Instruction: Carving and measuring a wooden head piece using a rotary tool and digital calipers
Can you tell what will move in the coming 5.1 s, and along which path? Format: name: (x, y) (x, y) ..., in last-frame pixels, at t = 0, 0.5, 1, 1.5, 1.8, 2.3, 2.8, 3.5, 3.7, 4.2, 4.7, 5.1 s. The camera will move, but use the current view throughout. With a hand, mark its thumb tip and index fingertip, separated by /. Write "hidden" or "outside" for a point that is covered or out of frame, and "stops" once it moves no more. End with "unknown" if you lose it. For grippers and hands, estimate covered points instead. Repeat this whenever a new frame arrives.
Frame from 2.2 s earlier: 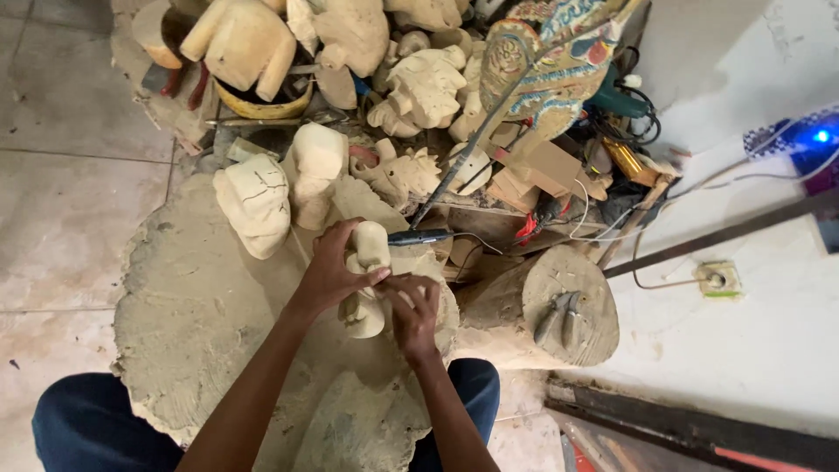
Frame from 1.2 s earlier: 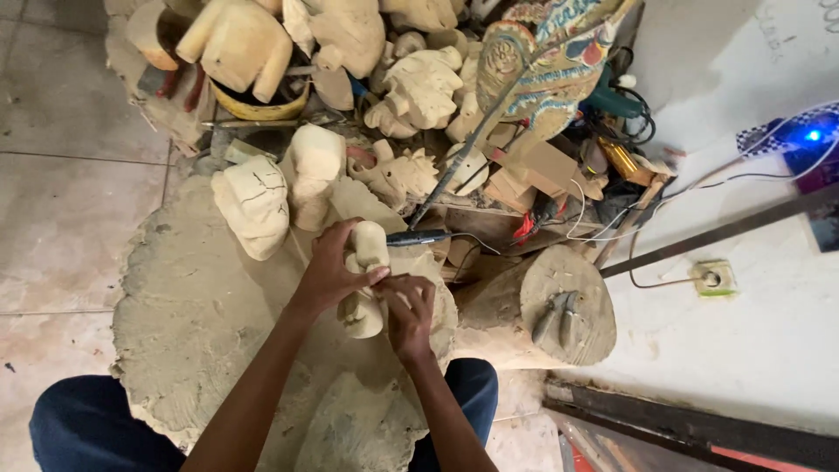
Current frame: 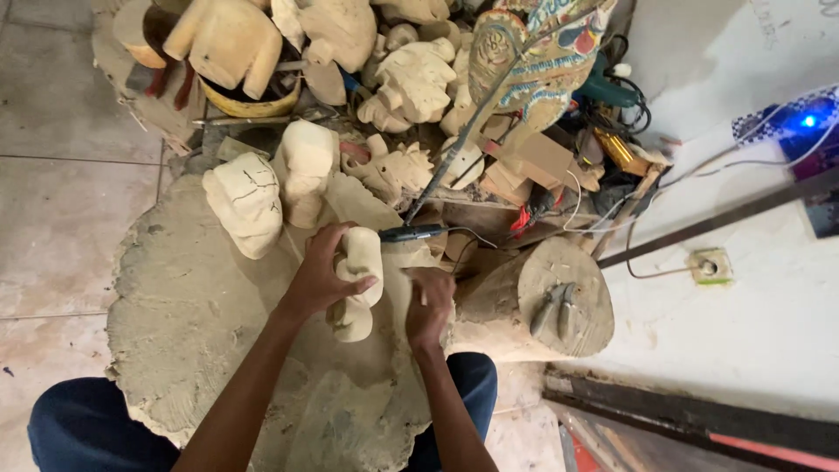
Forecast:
pale carved wooden figure: (355, 282) (361, 291) (350, 293) (353, 292) (352, 293) (352, 293) (351, 290) (349, 281) (338, 283) (348, 295) (340, 278) (350, 267)
small blue-grey sandpaper piece: hidden (380, 271) (389, 277) (385, 271) (386, 273) (384, 273) (391, 270) (400, 265) (381, 268) (351, 272) (304, 291) (333, 307)
left hand: (376, 284)/(357, 230) (386, 311)/(381, 239) (374, 314)/(382, 257) (372, 311)/(374, 250) (373, 311)/(373, 254) (374, 310)/(372, 252) (373, 305)/(367, 247) (352, 295)/(323, 236) (345, 297)/(321, 232) (346, 283)/(341, 276) (307, 295)/(295, 298) (332, 305)/(349, 292)
right hand: (411, 278)/(409, 274) (389, 274)/(382, 272) (397, 284)/(388, 281) (390, 278)/(378, 274) (390, 279)/(379, 275) (392, 282)/(378, 279) (399, 282)/(392, 276) (398, 281)/(389, 277) (389, 285)/(379, 280) (373, 300)/(380, 255) (353, 311)/(362, 269) (359, 302)/(374, 282)

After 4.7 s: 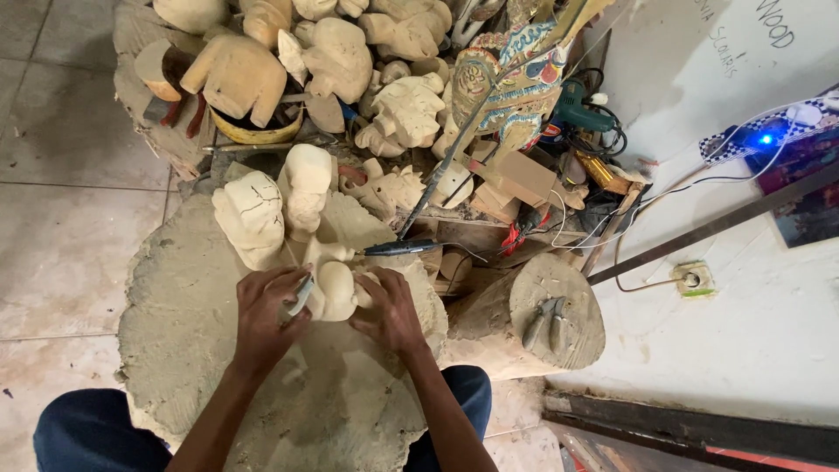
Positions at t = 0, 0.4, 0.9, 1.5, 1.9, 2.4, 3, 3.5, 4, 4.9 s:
pale carved wooden figure: (336, 286) (345, 275) (356, 301) (350, 295) (355, 286) (355, 284) (355, 290) stops
small blue-grey sandpaper piece: (302, 295) (328, 309) (348, 271) hidden hidden hidden hidden hidden hidden hidden
left hand: (304, 299)/(294, 301) (328, 307)/(344, 295) (346, 308)/(363, 279) (342, 283)/(351, 261) (368, 300)/(378, 273) (359, 296)/(371, 278) (358, 281)/(361, 272) (369, 287)/(377, 275) (378, 290)/(381, 283) (357, 260)/(355, 259)
right hand: (348, 318)/(356, 277) (353, 308)/(368, 290) (368, 289)/(357, 310) (363, 301)/(372, 281) (386, 292)/(369, 281) (395, 282)/(375, 272) stops

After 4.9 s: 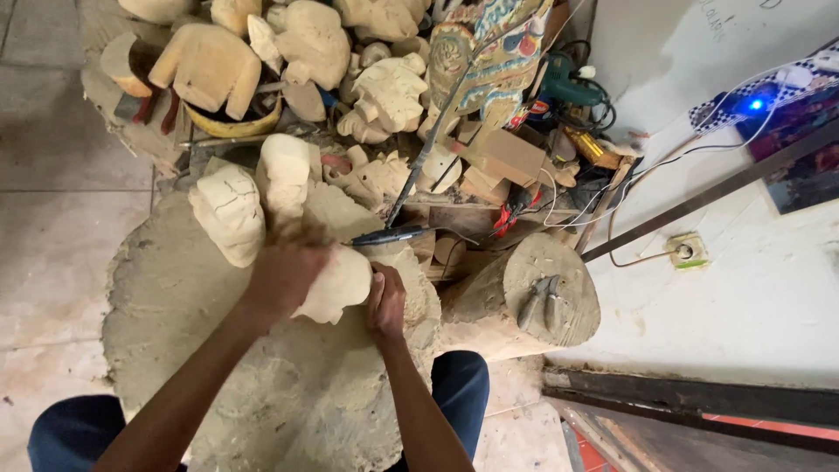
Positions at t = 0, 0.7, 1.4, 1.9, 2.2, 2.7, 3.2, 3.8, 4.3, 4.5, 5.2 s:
left hand: (341, 249)/(339, 249) (361, 274)/(363, 271) (353, 266)/(353, 264) (358, 264)/(360, 263) (355, 265)/(355, 272) (350, 255)/(347, 253) (350, 271)/(354, 259) (361, 272)/(360, 264) (374, 275)/(369, 271) (374, 279)/(372, 276) (347, 299)/(356, 278)

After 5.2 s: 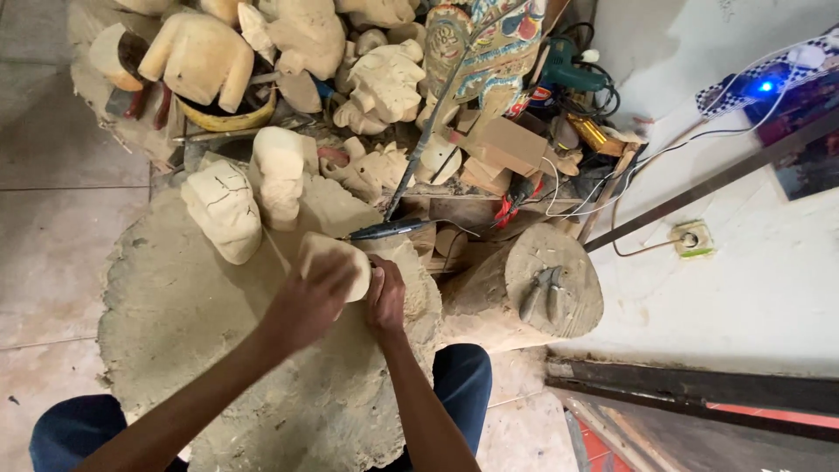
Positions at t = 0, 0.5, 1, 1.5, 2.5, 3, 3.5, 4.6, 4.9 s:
small blue-grey sandpaper piece: hidden hidden hidden hidden hidden hidden (334, 282) (342, 267) (343, 238)
left hand: (348, 296)/(357, 275) (355, 288)/(365, 268) (367, 272)/(367, 266) (344, 265)/(351, 255) (336, 264)/(341, 263) (335, 273)/(342, 263) (331, 305)/(341, 297) (344, 281)/(348, 276) (342, 235)/(330, 247)

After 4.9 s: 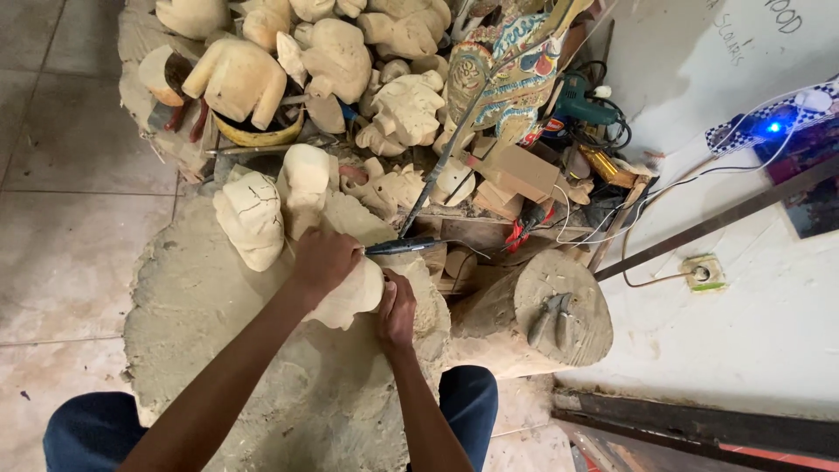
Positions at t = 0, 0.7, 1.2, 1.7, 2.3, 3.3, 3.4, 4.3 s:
small blue-grey sandpaper piece: (358, 250) hidden hidden hidden hidden (357, 276) (350, 266) (355, 283)
left hand: (358, 248)/(346, 259) (362, 261)/(356, 269) (354, 260)/(342, 273) (347, 249)/(334, 265) (359, 258)/(347, 276) (348, 295)/(355, 286) (347, 291)/(351, 282) (349, 303)/(359, 292)

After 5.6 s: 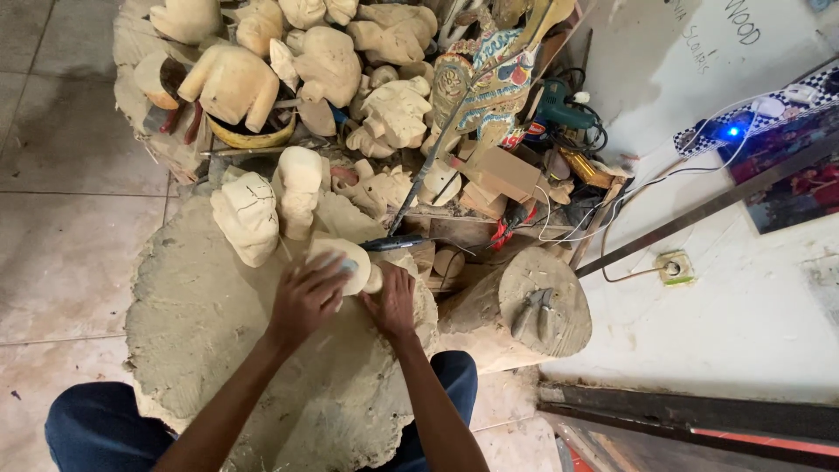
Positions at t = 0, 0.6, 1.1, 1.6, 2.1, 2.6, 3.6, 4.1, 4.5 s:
small blue-grey sandpaper piece: (347, 266) (352, 266) (347, 261) (349, 257) (340, 240) (349, 242) (341, 241) (353, 262) (344, 244)
left hand: (344, 283)/(353, 275) (345, 288)/(354, 278) (344, 279)/(349, 271) (343, 266)/(346, 265) (336, 249)/(338, 251) (348, 250)/(348, 252) (338, 247)/(335, 249) (350, 274)/(344, 273) (341, 253)/(339, 251)

